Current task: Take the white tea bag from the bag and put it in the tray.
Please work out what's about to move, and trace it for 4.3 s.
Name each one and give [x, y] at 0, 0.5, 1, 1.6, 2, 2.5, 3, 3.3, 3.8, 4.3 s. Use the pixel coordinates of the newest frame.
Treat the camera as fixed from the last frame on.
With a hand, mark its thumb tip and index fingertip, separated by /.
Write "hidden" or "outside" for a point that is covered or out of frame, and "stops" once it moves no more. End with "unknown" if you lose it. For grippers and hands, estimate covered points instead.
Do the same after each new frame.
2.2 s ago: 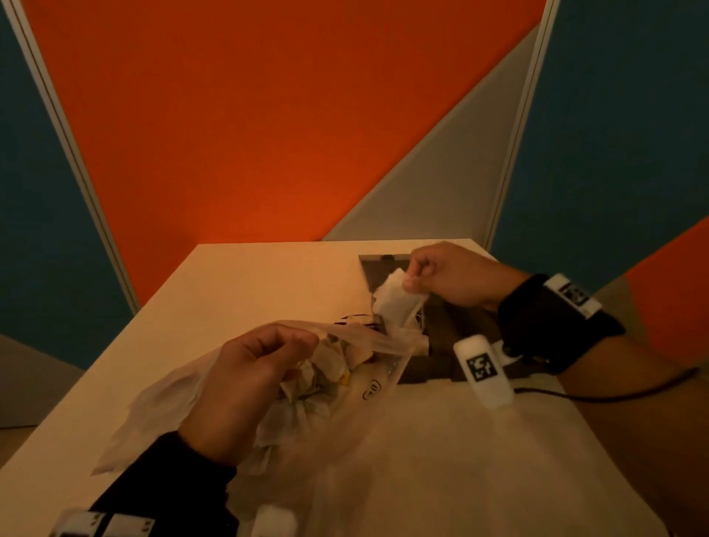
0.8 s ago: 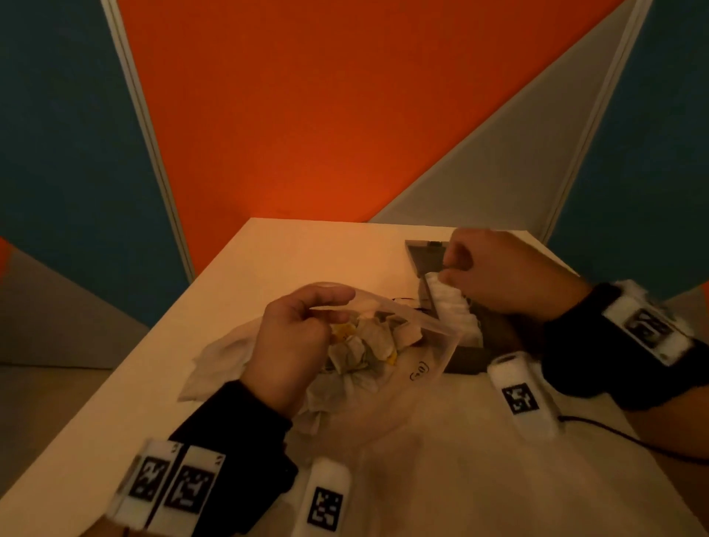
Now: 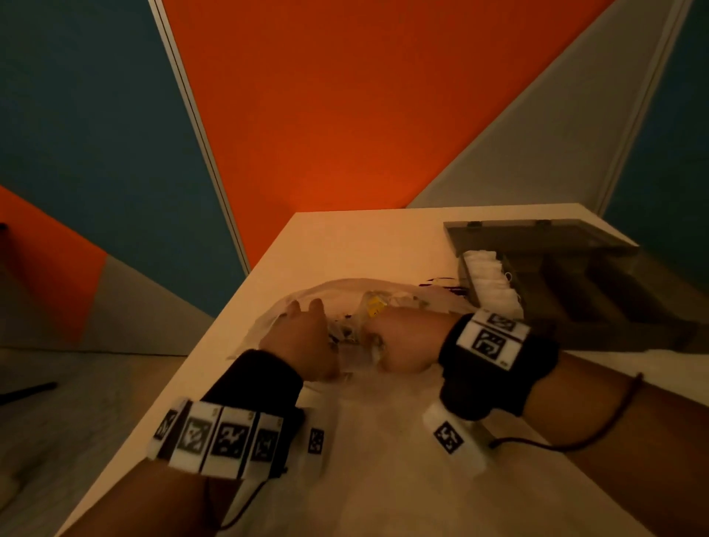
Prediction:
white tea bag: hidden hidden hidden hidden [416, 316] [449, 279] [452, 270] [437, 252] [457, 306] [457, 318]
white tea bag: hidden hidden [361, 327] [371, 307] [367, 307] [410, 320] [426, 324] [451, 351] [423, 314] [424, 328]
left hand: [341, 367]/[315, 301] [346, 327]/[337, 319] [354, 294]/[342, 325] [356, 277]/[367, 297] [366, 307]/[350, 316] [396, 297]/[398, 319] [416, 309]/[419, 320] [448, 331]/[455, 340] [419, 306]/[434, 305] [417, 299]/[429, 312]
right hand: [377, 366]/[371, 354] [387, 330]/[397, 343] [396, 355]/[406, 354] [427, 312]/[413, 323] [416, 319]/[413, 297] [454, 285]/[437, 272] [450, 272]/[440, 273] [445, 253]/[439, 262] [455, 316]/[445, 309] [464, 333]/[457, 324]

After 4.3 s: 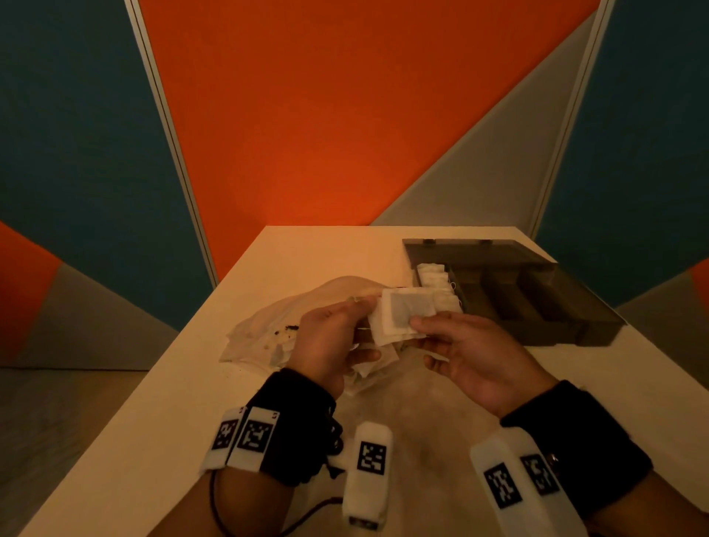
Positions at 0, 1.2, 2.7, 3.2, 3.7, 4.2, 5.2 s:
white tea bag: [405, 312] [415, 313] [474, 253] [470, 279] [474, 285] stops
left hand: [374, 297]/[384, 308] [404, 315]/[418, 328] [369, 318]/[377, 323] [354, 324]/[365, 316] [323, 332]/[344, 302] [336, 360]/[335, 340] [358, 306]/[363, 321]
right hand: [410, 324]/[406, 318] [414, 328]/[409, 326] [475, 243]/[478, 243] [469, 274]/[474, 272] [410, 253]/[417, 254] [352, 360]/[351, 351] [387, 309]/[382, 311]

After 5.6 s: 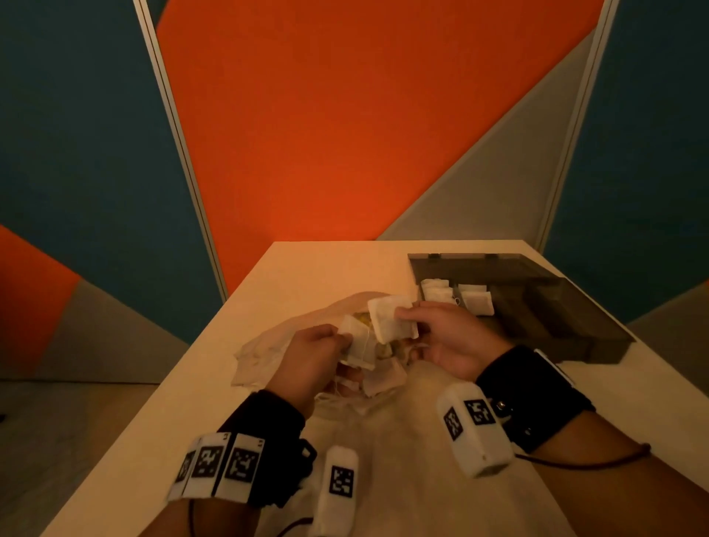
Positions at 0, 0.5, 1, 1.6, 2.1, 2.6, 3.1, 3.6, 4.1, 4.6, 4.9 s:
white tea bags: [391, 319] [412, 350] [420, 359] [459, 386] [460, 402] [454, 375] [430, 392] [434, 397] [436, 398] [432, 398] [449, 377]
left hand: [350, 335]/[360, 346] [373, 335]/[370, 355] [378, 342]/[373, 360] [438, 335]/[437, 349] [416, 360]/[414, 366] [399, 334]/[402, 375] [404, 361]/[423, 374] [402, 360]/[421, 370] [401, 360]/[424, 367] [417, 376]/[400, 340] [432, 357]/[387, 306]
right hand: [396, 315]/[390, 318] [419, 341]/[408, 339] [424, 351]/[417, 349] [455, 373]/[452, 380] [454, 388]/[448, 392] [457, 366]/[437, 359] [428, 382]/[422, 381] [430, 390]/[428, 388] [429, 390]/[428, 388] [428, 364]/[427, 339] [424, 358]/[429, 360]

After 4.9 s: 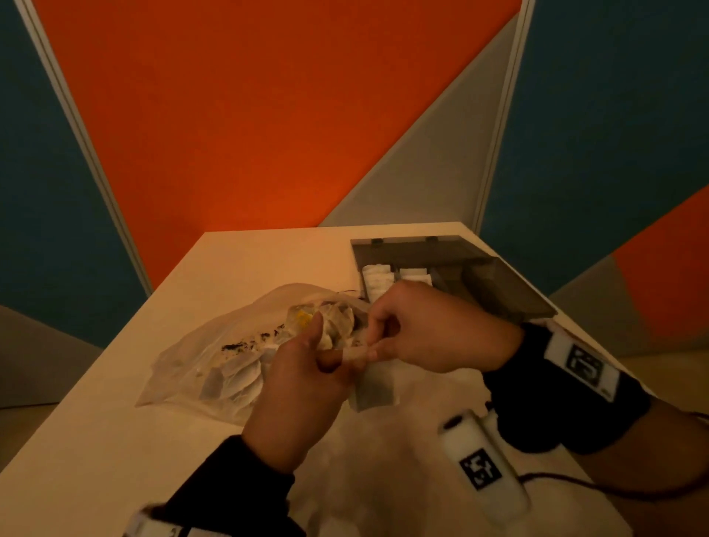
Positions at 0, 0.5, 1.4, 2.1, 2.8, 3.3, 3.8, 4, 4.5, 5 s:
white tea bags: [373, 379] [419, 257] [418, 286] [405, 291] stops
white tea bag: hidden hidden hidden hidden [298, 330] [307, 341] [286, 331] [279, 332] [292, 331] [282, 337]
white tea bag: hidden hidden hidden hidden hidden hidden [292, 361] [285, 361] [291, 367] [337, 344]
left hand: [367, 350]/[319, 299] [314, 364]/[313, 343] [272, 353]/[283, 337] [289, 373]/[275, 346] [299, 348]/[290, 315] [296, 331]/[295, 342] [276, 331]/[271, 342] [268, 332]/[271, 339] [277, 333]/[298, 334] [258, 335]/[275, 339]
right hand: [359, 352]/[364, 354] [419, 240]/[421, 243] [415, 277]/[424, 277] [310, 366]/[330, 368] [314, 320]/[308, 320] [324, 322]/[331, 330] [312, 323]/[316, 332] [320, 311]/[322, 322] [296, 348]/[304, 345] [346, 334]/[350, 339]

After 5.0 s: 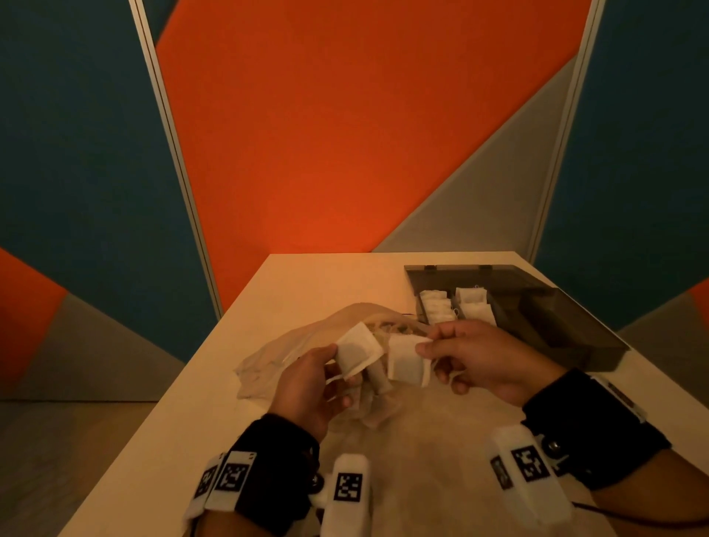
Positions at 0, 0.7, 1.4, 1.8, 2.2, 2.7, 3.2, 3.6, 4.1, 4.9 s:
white tea bag: [358, 350] [350, 370] [408, 358] [406, 389] [388, 400] [417, 405] [424, 412] [433, 418] [441, 416] [450, 350]
white tea bag: [409, 360] [460, 348] [442, 302] [478, 302] [501, 326] [421, 371] [415, 384] [430, 409] [441, 414] [450, 350]
left hand: [337, 347]/[351, 352] [331, 375]/[348, 372] [414, 368]/[380, 319] [405, 371]/[418, 380] [377, 376]/[385, 398] [399, 366]/[428, 367] [420, 381]/[438, 379] [432, 402]/[455, 407] [442, 405]/[468, 411] [432, 388]/[438, 388]
right hand: [418, 352]/[421, 357] [469, 324]/[458, 325] [453, 270]/[456, 283] [470, 279]/[463, 287] [496, 309]/[493, 309] [430, 362]/[435, 358] [425, 386]/[430, 382] [417, 369]/[421, 384] [432, 352]/[438, 364] [452, 336]/[451, 338]

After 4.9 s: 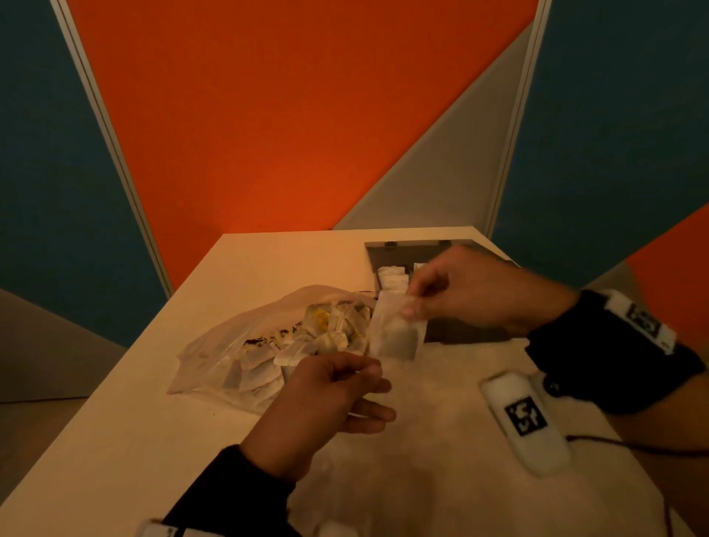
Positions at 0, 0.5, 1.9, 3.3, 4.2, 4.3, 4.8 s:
white tea bag: [395, 327] [444, 264] [437, 298] stops
white tea bag: [395, 327] [443, 264] [437, 300] stops
white tea bags: hidden hidden hidden [338, 313] [337, 325] [333, 328] [322, 332]
left hand: [380, 366]/[386, 366] [347, 363]/[355, 354] [295, 335]/[316, 324] [280, 344]/[283, 329] [293, 315]/[305, 327] [290, 307]/[302, 321] [290, 315]/[288, 334]
right hand: [399, 312]/[399, 313] [445, 253]/[447, 255] [384, 261]/[384, 262] [326, 318]/[334, 323] [352, 309]/[342, 313] [345, 311]/[344, 321] [342, 313]/[343, 326]

